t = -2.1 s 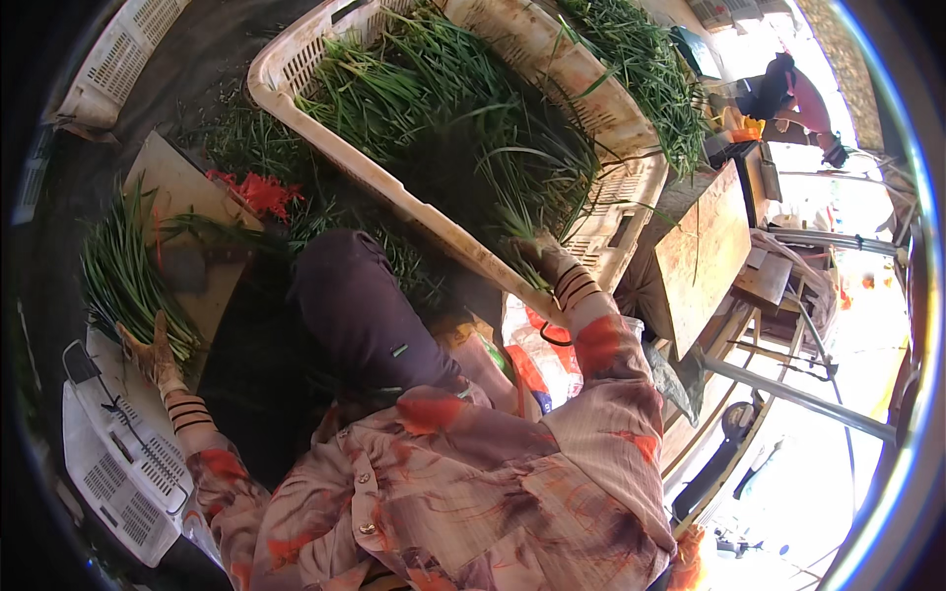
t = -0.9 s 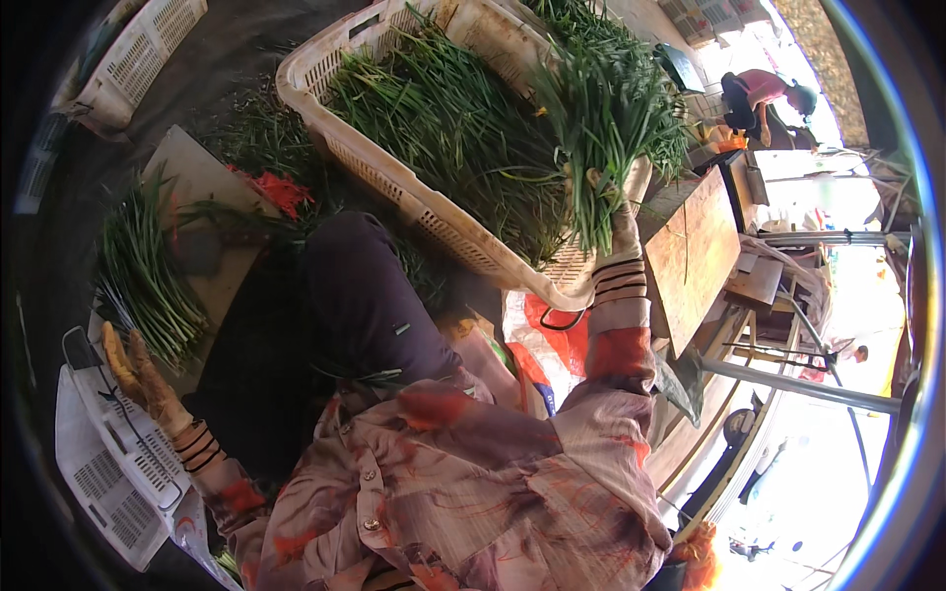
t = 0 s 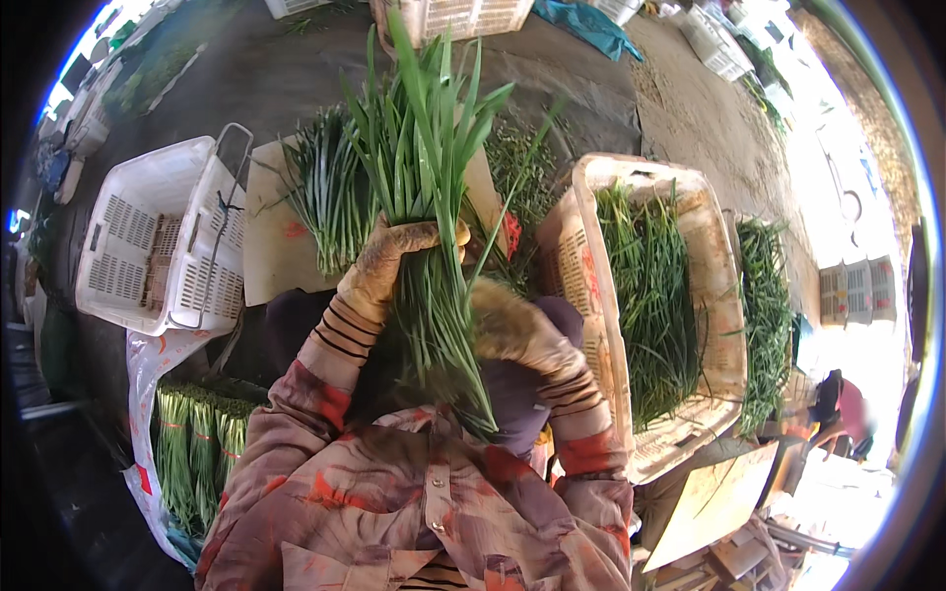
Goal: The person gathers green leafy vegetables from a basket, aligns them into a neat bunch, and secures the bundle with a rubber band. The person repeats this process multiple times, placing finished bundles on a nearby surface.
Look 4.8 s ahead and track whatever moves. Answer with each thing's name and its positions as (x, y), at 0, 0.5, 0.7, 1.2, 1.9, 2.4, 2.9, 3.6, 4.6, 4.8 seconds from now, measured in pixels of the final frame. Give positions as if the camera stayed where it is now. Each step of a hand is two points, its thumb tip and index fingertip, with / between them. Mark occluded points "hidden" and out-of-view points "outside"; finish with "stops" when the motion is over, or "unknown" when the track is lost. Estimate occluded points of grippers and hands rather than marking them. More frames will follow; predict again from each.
bunch of green garlic chives: (426, 222) (475, 141) (492, 168) (378, 173) (260, 316) (290, 287) (302, 236) (198, 217) hidden hidden
left hand: (447, 229)/(460, 216) (487, 200)/(481, 142) (483, 214)/(479, 155) (398, 145)/(423, 157) (165, 276)/(188, 294) (220, 182)/(229, 192) (246, 144)/(245, 164) (117, 141)/(125, 148) unknown
right hand: (487, 340)/(477, 283) (465, 185)/(455, 158) (452, 203)/(451, 182) (440, 255)/(430, 232) (447, 317)/(448, 263) (400, 354)/(354, 340) (392, 304)/(382, 299) (405, 369)/(410, 359) (621, 251)/(620, 251) (647, 251)/(613, 215)

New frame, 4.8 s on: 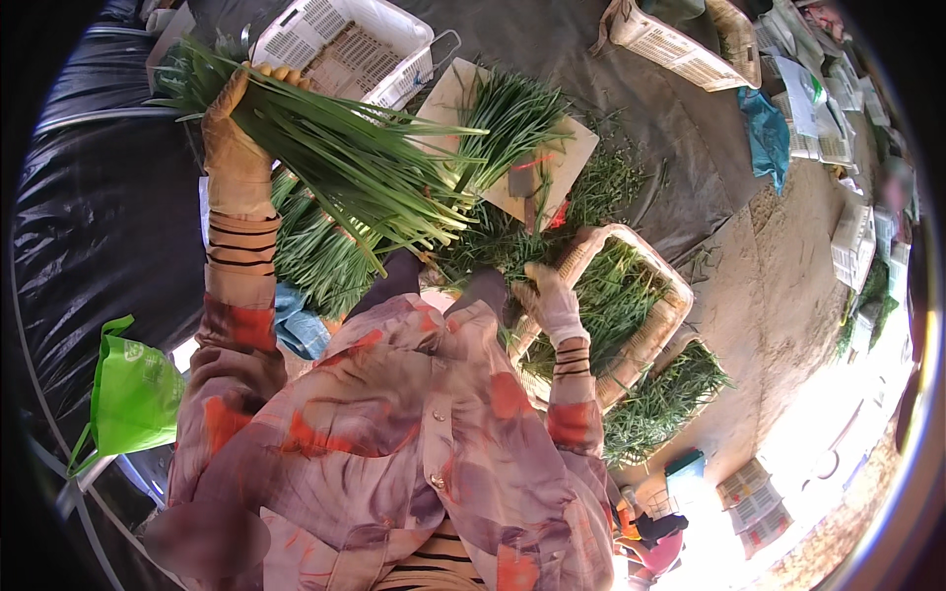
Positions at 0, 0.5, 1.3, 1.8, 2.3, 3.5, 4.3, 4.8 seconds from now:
bunch of green garlic chives: (333, 145) (323, 150) (295, 164) (318, 183) (283, 180) (311, 211) (280, 207) (202, 208)
left hand: (237, 75)/(260, 71) (228, 78)/(249, 82) (198, 90)/(216, 99) (250, 86)/(272, 98) (177, 112)/(193, 122) (195, 177)/(230, 187) (220, 162)/(262, 174) (175, 166)/(214, 165)
right hand: (515, 283)/(527, 270) (434, 220)/(449, 177) (539, 325)/(549, 322) (427, 212)/(415, 174) (517, 318)/(527, 287) (464, 230)/(458, 204) (476, 265)/(498, 217) (538, 234)/(540, 228)

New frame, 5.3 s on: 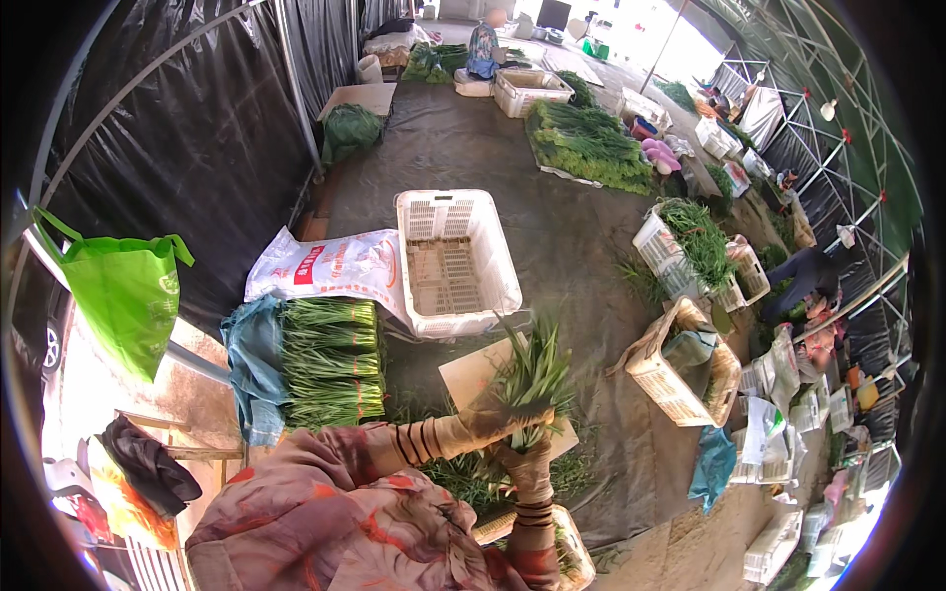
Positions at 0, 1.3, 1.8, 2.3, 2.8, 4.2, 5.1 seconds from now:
bunch of green garlic chives: (528, 396) (445, 378) (465, 401) (451, 387) (482, 392) (456, 385) (455, 385)
left hand: (545, 421)/(557, 390) (433, 303)/(447, 304) (472, 338)/(483, 339) (451, 323)/(460, 325) (500, 378)/(503, 370) (443, 331)/(455, 325) (439, 311)/(451, 315)
right hand: (491, 442)/(508, 415) (494, 545)/(499, 531) (505, 456)/(529, 425) (519, 531)/(523, 521) (487, 428)/(505, 415) (484, 480)/(545, 459) (501, 495)/(503, 495)

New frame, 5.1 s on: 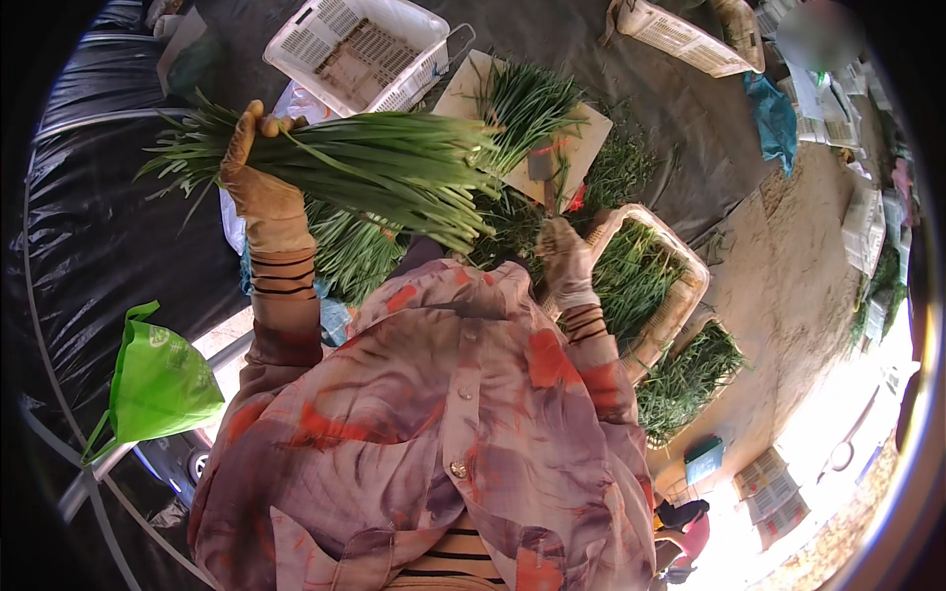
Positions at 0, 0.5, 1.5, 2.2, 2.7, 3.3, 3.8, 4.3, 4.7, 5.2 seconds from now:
bunch of green garlic chives: (343, 160) (347, 148) (333, 220) (317, 239) (327, 228) (375, 147) (370, 145) (397, 148) (375, 141) (382, 138)
left hand: (245, 118)/(262, 107) (287, 108)/(307, 89) (210, 161)/(225, 157) (190, 205)/(193, 228) (200, 166)/(202, 194) (285, 58)/(309, 43) (263, 62)/(284, 47) (321, 60)/(341, 54) (285, 61)/(304, 52) (310, 62)/(331, 54)
right hand: (537, 233)/(541, 231) (438, 208)/(452, 163) (481, 249)/(474, 220) (465, 268)/(456, 232) (468, 246)/(433, 175) (477, 237)/(479, 215) (519, 275)/(521, 237) (482, 216)/(484, 190) (519, 242)/(518, 240) (480, 199)/(476, 191)

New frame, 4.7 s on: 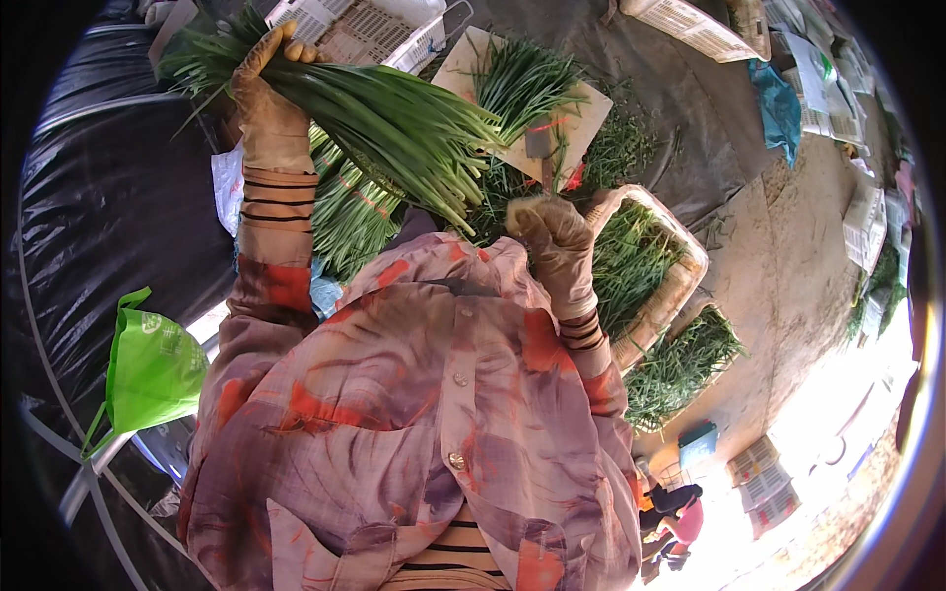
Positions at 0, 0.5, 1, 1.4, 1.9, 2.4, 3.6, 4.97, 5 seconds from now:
bunch of green garlic chives: (362, 115) (369, 112) (353, 114) (382, 126) (329, 120) (292, 128) (395, 113) (464, 120) (462, 122)
left hand: (268, 37)/(288, 26) (293, 36)/(316, 26) (259, 43)/(282, 29) (297, 25)/(333, 6) (218, 31)/(241, 11) (174, 36)/(188, 26) outside outside outside
right hand: (513, 219)/(513, 217) (473, 174)/(468, 166) (549, 214)/(548, 220) (483, 175)/(482, 143) (525, 244)/(539, 194) (528, 241)/(524, 235) (483, 217)/(486, 187) (528, 163)/(479, 120) (524, 172)/(469, 133)

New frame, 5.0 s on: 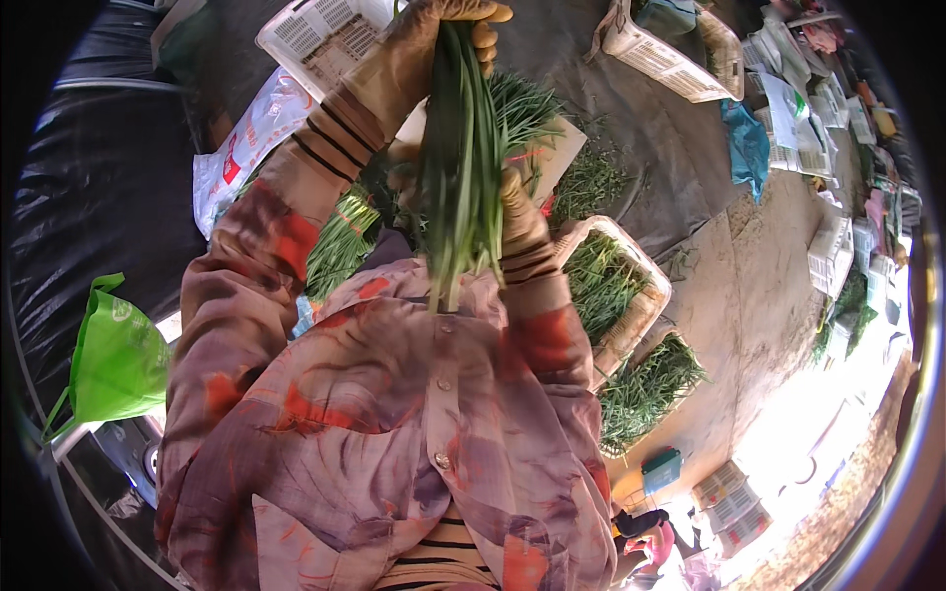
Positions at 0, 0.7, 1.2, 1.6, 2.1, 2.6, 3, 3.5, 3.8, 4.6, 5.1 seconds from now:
bunch of green garlic chives: (461, 136) (411, 53) (498, 101) (524, 138) (485, 161) (467, 131) (472, 116) (525, 159) (495, 165) (454, 148) (514, 164)
left hand: outside/(492, 13) outside (564, 38)/(569, 47) (449, 71)/(447, 33) (426, 221)/(454, 232) (436, 235)/(445, 205) (435, 233)/(438, 213) (454, 250)/(444, 166) (434, 234)/(444, 231) (403, 263)/(412, 230) (433, 231)/(441, 159)
right hand: (511, 183)/(462, 149) (489, 253)/(482, 258) (557, 162)/(449, 118) (532, 173)/(490, 150) (457, 214)/(460, 189) (473, 242)/(461, 214) (443, 258)/(449, 223) (454, 219)/(448, 194) (449, 242)/(443, 216) (635, 259)/(610, 250) (440, 202)/(437, 182)

